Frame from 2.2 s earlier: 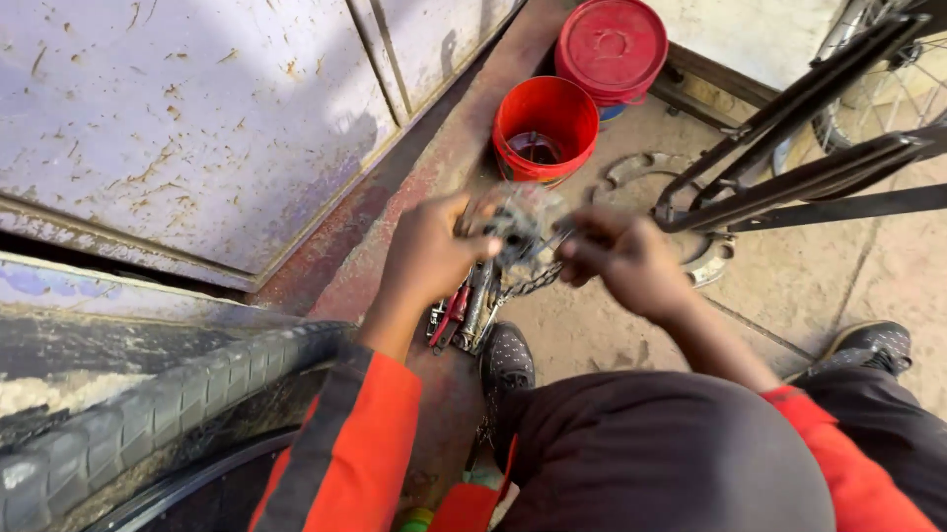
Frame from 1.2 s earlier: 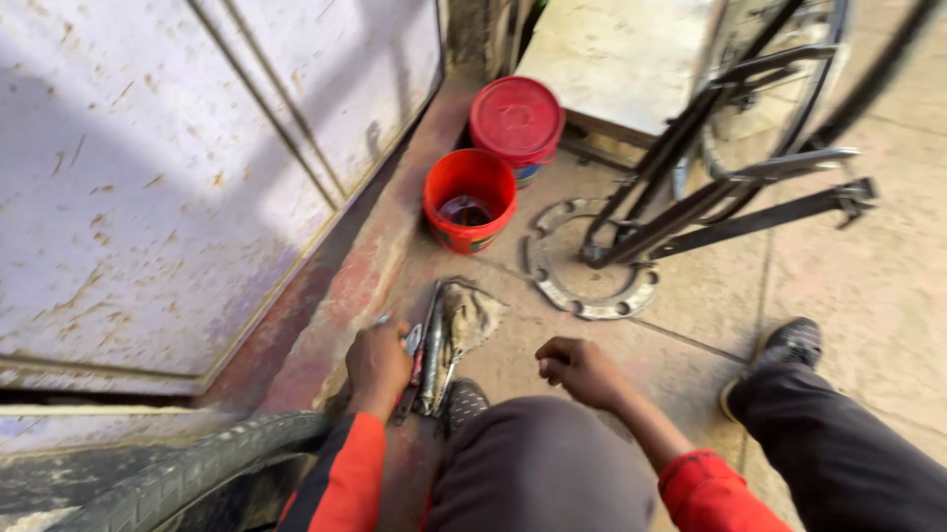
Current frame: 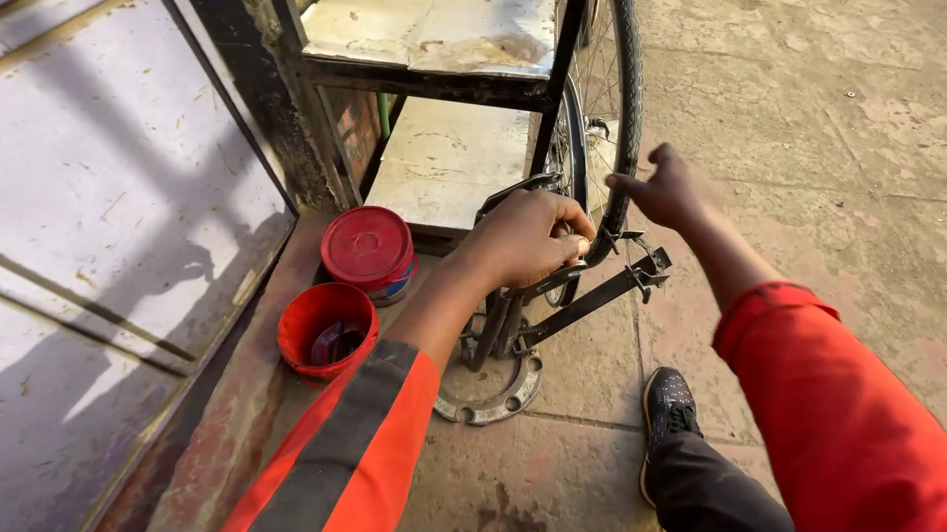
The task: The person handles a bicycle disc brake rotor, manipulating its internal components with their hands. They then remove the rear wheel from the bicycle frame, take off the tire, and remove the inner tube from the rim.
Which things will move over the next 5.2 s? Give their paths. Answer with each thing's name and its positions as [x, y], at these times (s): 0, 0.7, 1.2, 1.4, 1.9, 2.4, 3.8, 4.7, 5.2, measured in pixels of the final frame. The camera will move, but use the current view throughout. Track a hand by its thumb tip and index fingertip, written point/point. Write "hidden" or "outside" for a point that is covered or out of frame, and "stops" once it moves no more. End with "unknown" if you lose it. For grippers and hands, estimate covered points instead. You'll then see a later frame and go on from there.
bicycle wheel with black tire: [601, 126] [606, 129] [605, 124] [622, 136] [685, 210] [729, 253] [576, 498] [482, 428] [484, 432]
left hand: [584, 246]/[591, 246] [554, 220]/[564, 219] [550, 228]/[564, 231] [544, 221]/[554, 219] [594, 248]/[605, 247] [557, 275]/[576, 270] [496, 476]/[503, 417] [426, 413]/[427, 414] [447, 409]/[449, 424]
right hand: [606, 182]/[650, 165] [671, 147]/[662, 137] [696, 109]/[698, 104] [756, 132]/[765, 132] [831, 169]/[836, 187] [938, 224]/[944, 250] [686, 357]/[688, 364] [590, 370]/[585, 375] [517, 411]/[573, 409]

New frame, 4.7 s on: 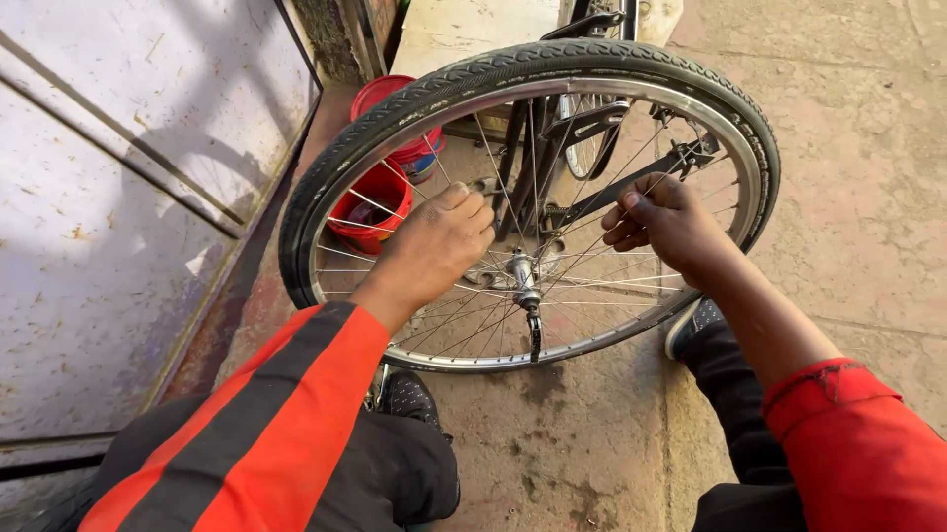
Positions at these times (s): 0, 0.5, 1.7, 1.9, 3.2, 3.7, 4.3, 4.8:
left hand: [472, 237]/[474, 238] [493, 230]/[494, 243] [483, 220]/[462, 231] [479, 221]/[460, 232] [466, 205]/[472, 192] [491, 218]/[492, 223] [498, 223]/[492, 214] [496, 204]/[484, 222]
right hand: [625, 195]/[619, 202] [560, 221]/[608, 225] [604, 238]/[581, 230] [591, 255]/[594, 264] [573, 297]/[586, 314] [526, 328]/[554, 341] [481, 339]/[506, 341] [460, 329]/[473, 348]

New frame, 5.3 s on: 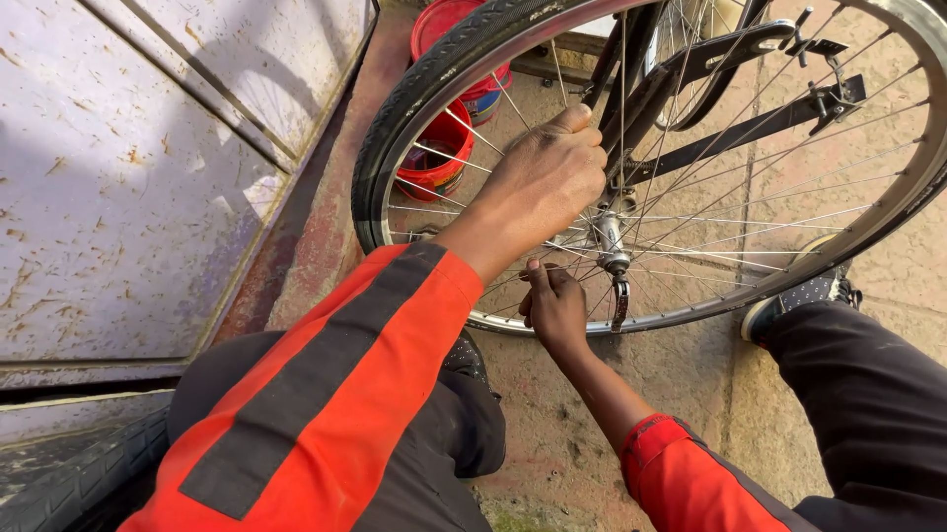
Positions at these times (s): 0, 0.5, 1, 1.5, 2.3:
bicycle wheel with black tire: [618, 204] [624, 202] [624, 200] [643, 199] [704, 136]
left hand: [582, 149]/[573, 173] [582, 139]/[564, 159] [599, 160]/[580, 186] [594, 186]/[598, 202] outside
right hand: [535, 258]/[521, 283] [527, 251]/[510, 280] [536, 253]/[517, 278] [897, 81]/outside outside

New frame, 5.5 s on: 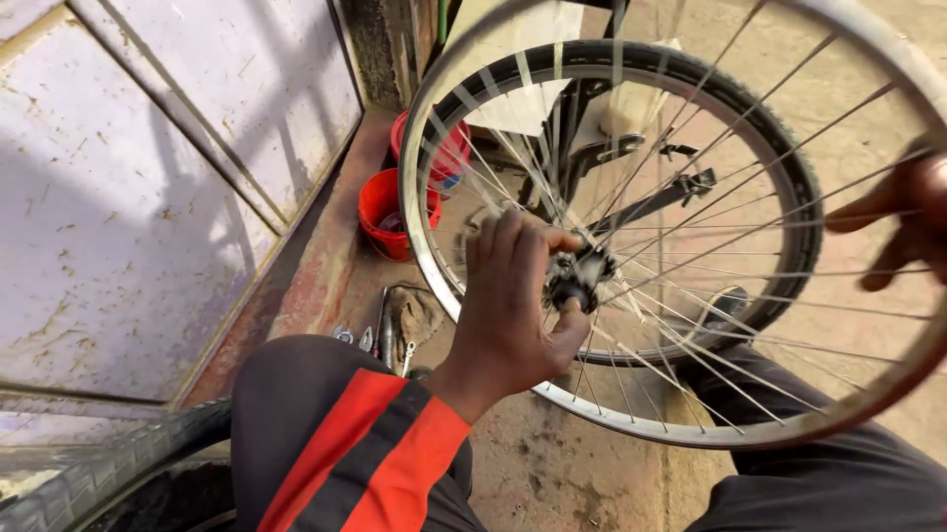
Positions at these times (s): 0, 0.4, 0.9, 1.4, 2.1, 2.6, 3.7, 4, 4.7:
bare silver spoked wheel without tire: [629, 244] [544, 325] [540, 324] stops
left hand: [569, 307]/[566, 249] [510, 288]/[534, 285] [513, 286]/[521, 294] [514, 293]/[504, 306] [528, 297]/[517, 307] [530, 294]/[522, 301] [529, 291]/[522, 297] stops

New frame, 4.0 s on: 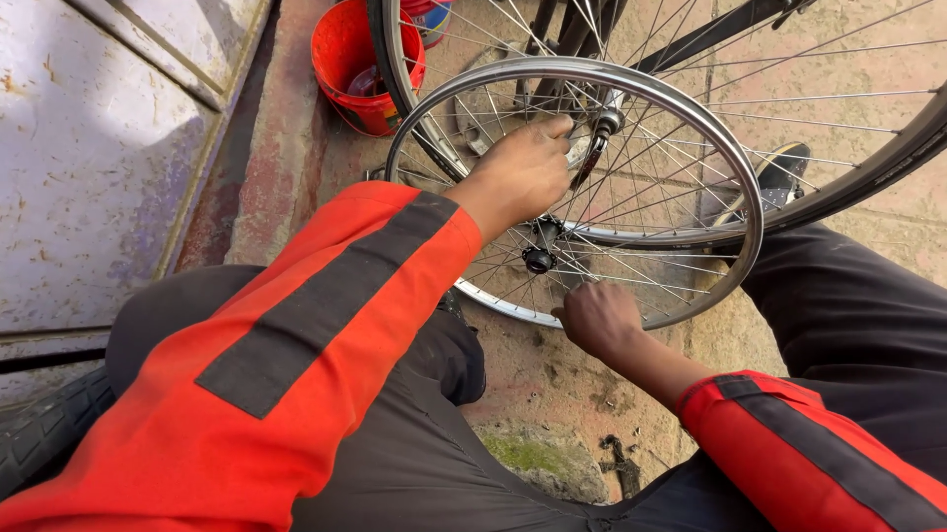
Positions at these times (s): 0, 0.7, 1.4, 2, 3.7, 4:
bare silver spoked wheel without tire: [562, 207] [564, 208] [568, 207] [569, 205] [568, 204] [556, 181]
left hand: [555, 167]/[545, 179] [562, 163]/[547, 178] [559, 160]/[542, 178] [557, 160]/[541, 176] [558, 183]/[546, 201] [565, 169]/[552, 174]
right hand: [569, 319]/[587, 324] [510, 297]/[541, 314] [509, 290]/[522, 314] [488, 256]/[479, 284] [714, 155]/[758, 119] [702, 161]/[741, 91]

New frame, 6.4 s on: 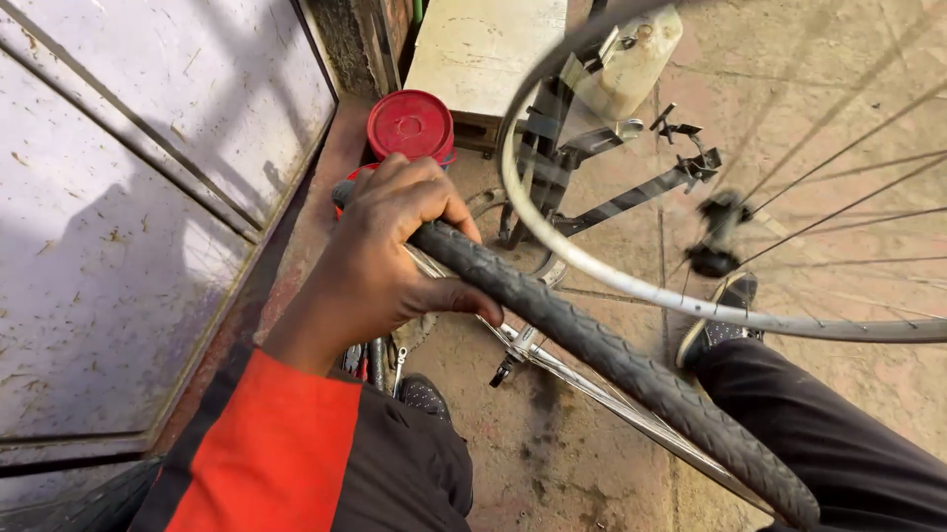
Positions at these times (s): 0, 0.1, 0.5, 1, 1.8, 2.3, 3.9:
bicycle wheel with black tire: [562, 337] [553, 339] [529, 314] [541, 266] [585, 258] [575, 270] [606, 278]
left hand: [504, 317]/[461, 252] [492, 324]/[451, 257] [465, 288]/[426, 229] [483, 218]/[417, 186] [486, 205]/[441, 181] [536, 181]/[501, 154] [540, 224]/[537, 221]

